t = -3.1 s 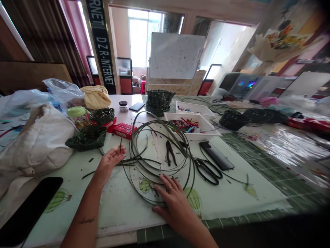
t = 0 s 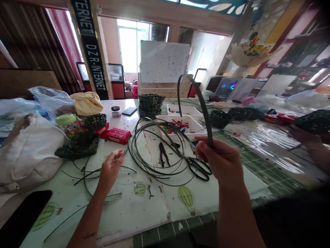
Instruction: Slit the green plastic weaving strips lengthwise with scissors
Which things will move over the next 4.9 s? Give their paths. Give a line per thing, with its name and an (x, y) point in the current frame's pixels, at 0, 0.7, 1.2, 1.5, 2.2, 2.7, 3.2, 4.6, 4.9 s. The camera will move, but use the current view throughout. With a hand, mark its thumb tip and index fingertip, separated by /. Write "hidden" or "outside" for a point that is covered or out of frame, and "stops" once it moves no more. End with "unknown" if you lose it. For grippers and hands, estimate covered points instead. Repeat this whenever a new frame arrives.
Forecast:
coil of green plastic strips: (162, 145) (159, 151) (160, 150) (159, 151) (163, 152) (161, 156) (160, 147) (159, 139) (156, 146)
long green plastic strip: hidden (166, 168) (162, 180) (158, 183) stops
left hand: (123, 155)/(122, 150) (85, 164)/(90, 157) (116, 163)/(122, 161) (117, 166)/(124, 165) (112, 165)/(117, 162) (115, 168)/(119, 164) (124, 165)/(120, 158) (119, 151)/(119, 146) (125, 157)/(125, 150)
right hand: (200, 144)/(196, 137) (168, 182)/(165, 186) (206, 194)/(191, 192) (175, 185)/(165, 183) (162, 195)/(156, 191) (158, 224)/(146, 219) (192, 160)/(191, 160) (197, 131)/(195, 127) (186, 146)/(186, 147)

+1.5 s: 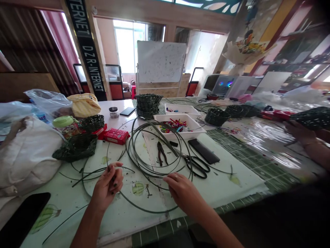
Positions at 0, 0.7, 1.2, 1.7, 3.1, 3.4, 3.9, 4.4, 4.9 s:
coil of green plastic strips: (156, 150) (157, 151) (156, 155) (156, 146) (155, 138) (153, 145) (146, 137) (160, 101) (170, 88)
left hand: (114, 166)/(121, 165) (109, 165)/(114, 162) (112, 168)/(116, 165) (122, 165)/(118, 158) (116, 152)/(116, 146) (122, 157)/(122, 150) (122, 157)/(122, 152) (127, 162)/(126, 154) (140, 154)/(138, 149)
right hand: (172, 184)/(163, 182) (158, 193)/(151, 189) (155, 222)/(142, 218) (187, 158)/(187, 158) (192, 130)/(190, 126) (183, 145)/(183, 145) (177, 133)/(177, 128) (204, 112)/(206, 95) (219, 108)/(223, 99)

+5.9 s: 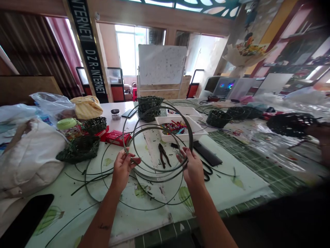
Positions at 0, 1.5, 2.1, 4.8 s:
coil of green plastic strips: (160, 141) (150, 138) (151, 142) (175, 124)
left hand: (131, 154)/(128, 149) (137, 149)/(133, 145) (130, 159)/(129, 153) (108, 157)/(104, 152)
right hand: (186, 147)/(186, 149) (179, 139)/(180, 139) (173, 143)/(174, 143) (171, 164)/(169, 160)

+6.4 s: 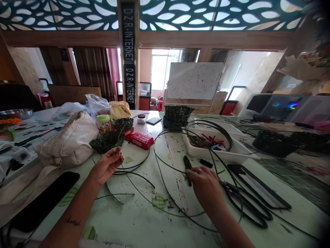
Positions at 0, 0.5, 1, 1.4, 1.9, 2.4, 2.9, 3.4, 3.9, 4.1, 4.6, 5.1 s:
long green plastic strip: (186, 179) (187, 176) (199, 164) (199, 165) (198, 165) (200, 160) (196, 158) (189, 164) (186, 163) (184, 163) (177, 167) (184, 170)
bunch of short green strips: (125, 171) (126, 171) (123, 172) (122, 175) (121, 168) (113, 172) (116, 176) stops
left hand: (121, 155)/(120, 149) (133, 165)/(130, 164) (115, 199)/(128, 165) (122, 181)/(126, 175) (127, 168)/(130, 169) (121, 169)/(123, 171) (149, 169)/(149, 164) (157, 163)/(155, 160) (154, 165)/(153, 159) (151, 161)/(151, 160) (153, 165)/(149, 162) (138, 156)/(129, 146)
right hand: (191, 179)/(182, 176) (168, 202)/(168, 183) (181, 179)/(177, 176) (177, 181)/(174, 178) (176, 181)/(173, 177) (180, 179)/(176, 174) (175, 182)/(176, 190) (187, 176)/(181, 176) (197, 175)/(190, 180) (184, 180)/(179, 180) (173, 191)/(165, 189) (178, 187)/(170, 185)

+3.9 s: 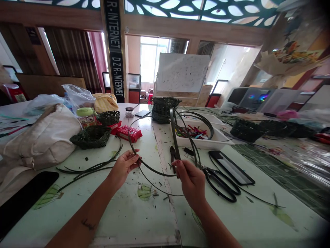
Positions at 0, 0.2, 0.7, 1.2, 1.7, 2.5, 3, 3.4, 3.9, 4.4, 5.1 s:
black-handled scissors: (218, 180) (218, 180) (218, 180) (218, 180) (218, 180) (218, 180) (218, 180) (218, 180) (218, 180) (218, 180) (192, 175)
long green plastic strip: (164, 150) (163, 150) (156, 155) (161, 157) (160, 157) (166, 147) (144, 151) (138, 145) (144, 147) (137, 145) (129, 139)
left hand: (139, 155)/(138, 150) (136, 152)/(137, 151) (139, 156)/(136, 153) (123, 148)/(114, 139) (114, 154)/(121, 152) (132, 143)/(132, 142) (135, 151)/(134, 151) (134, 143)/(133, 145) (153, 160)/(153, 157) (138, 157)/(139, 157) (119, 142)/(117, 147)
right hand: (179, 162)/(173, 167) (167, 167)/(163, 167) (157, 178)/(150, 178) (162, 174)/(154, 173) (190, 155)/(183, 152) (209, 166)/(210, 172) (180, 146)/(179, 147) (148, 173)/(150, 181) (152, 174)/(149, 179) (172, 166)/(173, 166) (192, 176)/(196, 184)

